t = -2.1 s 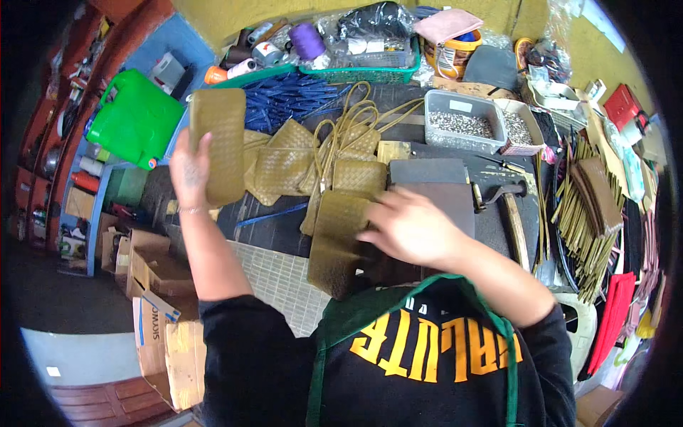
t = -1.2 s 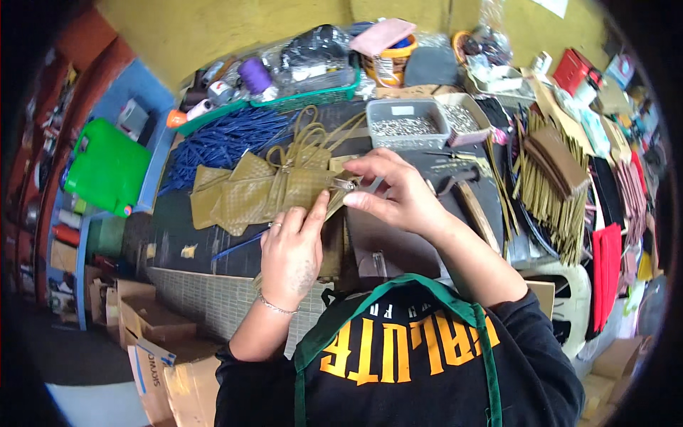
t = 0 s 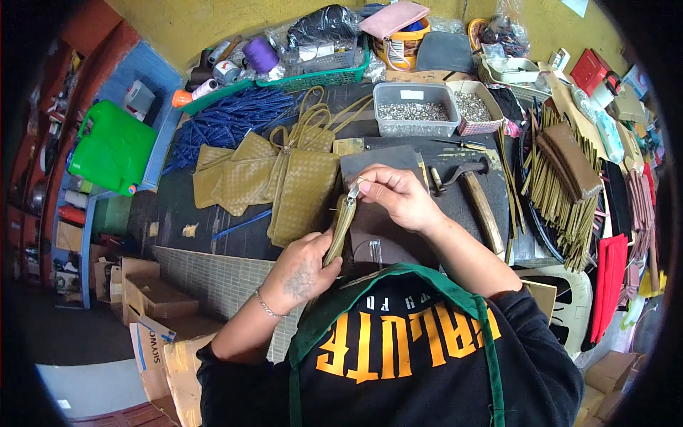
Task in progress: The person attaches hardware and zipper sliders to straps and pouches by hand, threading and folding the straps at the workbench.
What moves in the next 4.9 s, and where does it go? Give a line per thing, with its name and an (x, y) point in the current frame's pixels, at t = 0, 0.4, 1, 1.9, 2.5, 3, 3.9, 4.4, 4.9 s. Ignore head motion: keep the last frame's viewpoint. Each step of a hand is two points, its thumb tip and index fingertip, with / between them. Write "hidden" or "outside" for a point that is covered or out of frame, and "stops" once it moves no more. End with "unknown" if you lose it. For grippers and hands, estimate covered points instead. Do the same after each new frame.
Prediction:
olive woven zipper pouch: (339, 226) (342, 226) (346, 234) (368, 238) (379, 246) (359, 218) stops
olive leather strap: hidden hidden hidden (510, 196) (475, 190) (447, 160) (460, 137) (474, 137) (471, 153)
left hand: (337, 261)/(340, 227) (341, 257)/(341, 234) (359, 188)/(360, 189) (387, 203)/(388, 210) (398, 218)/(401, 225) (407, 222)/(408, 229) (408, 222)/(408, 231) (404, 223)/(405, 232) (402, 213)/(404, 229)
right hand: (361, 188)/(353, 190) (362, 183)/(357, 186) (364, 188)/(360, 193) (511, 198)/(515, 205) (461, 222)/(462, 219) (445, 164)/(439, 165) (464, 130)/(467, 127) (484, 121)/(489, 122) (492, 123)/(497, 127)

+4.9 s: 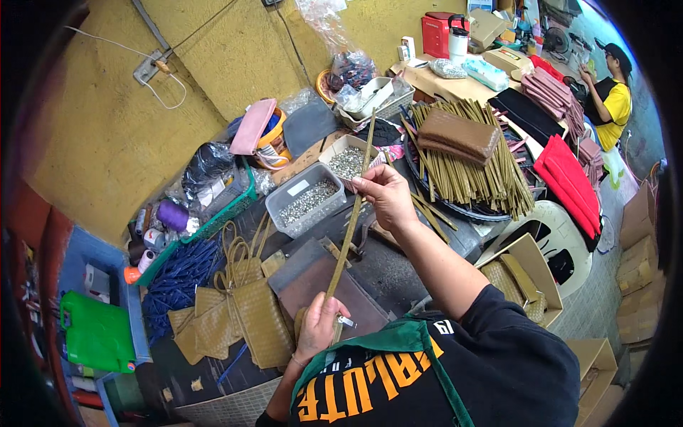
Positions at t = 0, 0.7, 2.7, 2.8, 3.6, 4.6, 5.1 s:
olive woven zipper pouch: (302, 320) (331, 330) (335, 329) (335, 328) (313, 332) (318, 332) (320, 334)
olive leather strap: (353, 217) (364, 196) (362, 212) (363, 211) (370, 243) (363, 225) (379, 231)
left hand: (330, 299)/(342, 308) (319, 296)/(325, 292) (322, 293)/(326, 289) (323, 293)/(328, 290) (297, 296)/(299, 297) (305, 300)/(304, 297) (311, 298)/(307, 294)
right hand: (355, 180)/(362, 178) (371, 166)/(394, 147) (386, 145)/(392, 133) (387, 147)/(392, 136) (415, 197)/(420, 199) (401, 189)/(388, 170) (415, 181)/(391, 157)

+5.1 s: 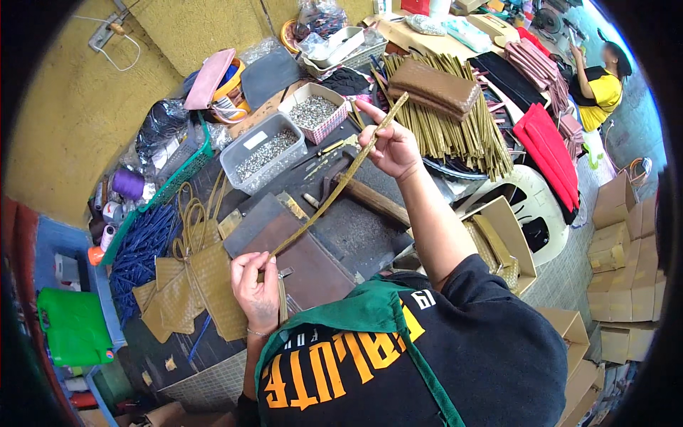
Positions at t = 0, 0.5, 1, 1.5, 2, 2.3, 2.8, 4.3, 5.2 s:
olive leather strap: (343, 183) (302, 200) (299, 208) (289, 205) (283, 210) (275, 217) (261, 199) (275, 203) (278, 199)
left hand: (270, 261)/(265, 256) (275, 257)/(271, 259) (278, 260)/(280, 259) (279, 264)/(277, 263) (272, 272)/(271, 274) (270, 282)/(274, 281) (262, 282)/(267, 281) (283, 260)/(278, 258) (277, 261)/(281, 260)
right hand: (384, 128)/(358, 103) (298, 207)/(294, 210) (293, 233)/(291, 214) (281, 242)/(276, 222) (276, 232)/(272, 219) (272, 146)/(277, 152) (327, 126)/(325, 122) (289, 256)/(286, 250) (289, 251)/(284, 244)

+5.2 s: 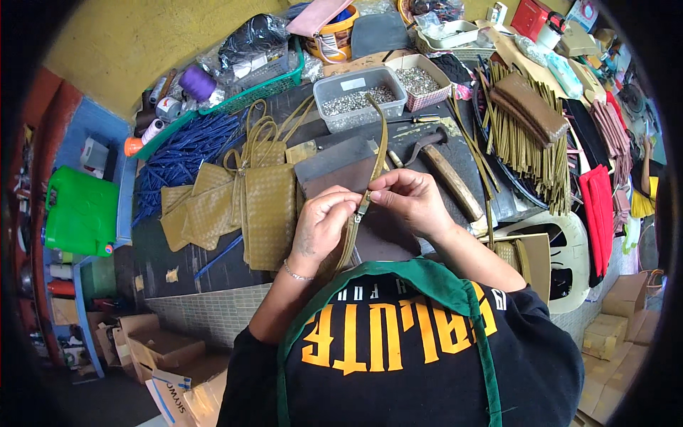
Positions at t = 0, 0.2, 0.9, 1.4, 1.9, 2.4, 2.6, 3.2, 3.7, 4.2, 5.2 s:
olive woven zipper pouch: (346, 246) (348, 250) (339, 217) (329, 216) (320, 219) (312, 221) (317, 213) (315, 217) (318, 227) (315, 227) (300, 217)
olive leather strap: (383, 142) (384, 140) (433, 161) (513, 185) (519, 214) (505, 245) (505, 253) (508, 267) (487, 235) (497, 225) (478, 173)
left hand: (357, 202)/(360, 203) (366, 202)/(363, 204) (389, 257)/(377, 255) (392, 247)/(383, 242) (379, 248)/(378, 238) (371, 243)/(372, 236) (376, 242)/(370, 233) (373, 239)/(372, 226) (371, 242)/(369, 237) (383, 241)/(375, 223) (354, 244)/(349, 228)
right hand: (374, 196)/(370, 188) (376, 197)/(370, 188) (417, 94)/(414, 83) (459, 115)/(454, 106) (429, 164)/(430, 151) (399, 230)/(402, 221) (398, 232)/(401, 225) (398, 238)/(398, 227) (382, 248)/(382, 237) (382, 233)/(383, 227) (368, 115)/(373, 115)

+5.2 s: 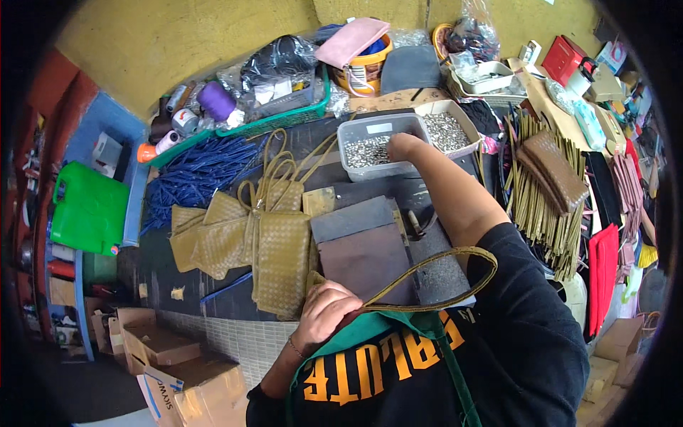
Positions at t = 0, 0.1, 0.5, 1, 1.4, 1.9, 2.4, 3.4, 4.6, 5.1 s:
olive woven zipper pouch: (315, 283) (322, 279) (325, 285) (329, 279) (335, 286) (333, 285) (323, 287) (315, 291) (287, 331) (282, 291)
olive leather strap: (493, 263) (499, 270) (504, 292) (500, 344) (501, 363) (501, 361) (505, 255) (458, 205) (205, 136) (263, 150)
left hand: (363, 314)/(361, 301) (365, 313)/(366, 298) (366, 319)/(371, 304) (370, 314)/(377, 304) (374, 327)/(383, 316) (375, 325)/(380, 316) (372, 306)/(372, 296) (365, 290)/(362, 276) (270, 271)/(277, 259) (274, 212)/(263, 204)
right hand: (391, 156)/(396, 155) (390, 157)/(396, 154) (395, 147)/(398, 144) (390, 297)/(388, 297) (392, 314)/(386, 310) (394, 317)/(385, 313) (379, 309)/(383, 298) (383, 283)/(379, 269) (385, 257)/(382, 240) (401, 262)/(400, 248)

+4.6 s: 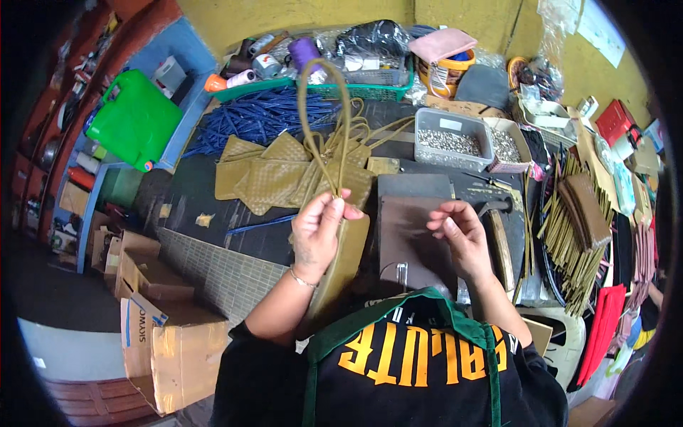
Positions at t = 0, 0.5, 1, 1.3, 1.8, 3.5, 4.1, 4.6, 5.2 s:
olive woven zipper pouch: (339, 262) (329, 235) (328, 215) stops
olive woven zipper pouch: (276, 183) (276, 183) (275, 187) (249, 142) (419, 223) (392, 269) (414, 269) (419, 272) (401, 240)
olive leather strap: (319, 64) (347, 106) (315, 141) stops
olive leather strap: hidden hidden hidden hidden hidden (535, 215) (533, 196) (493, 196) (491, 188)
left hand: (338, 201)/(346, 194) (341, 163)/(332, 153) (269, 181)/(254, 182) (233, 151)/(223, 145) (388, 284)/(413, 267) (417, 248)/(416, 253) (467, 237)/(471, 229) (467, 236)/(468, 231) (470, 240)/(469, 235)
right hand: (444, 223)/(443, 208) (451, 237)/(452, 225) (440, 254)/(446, 248) (434, 255)/(441, 247) (465, 209)/(470, 188) (524, 234)/(527, 234) (530, 204)/(523, 206) (493, 207)/(501, 201) (474, 248)/(485, 228)

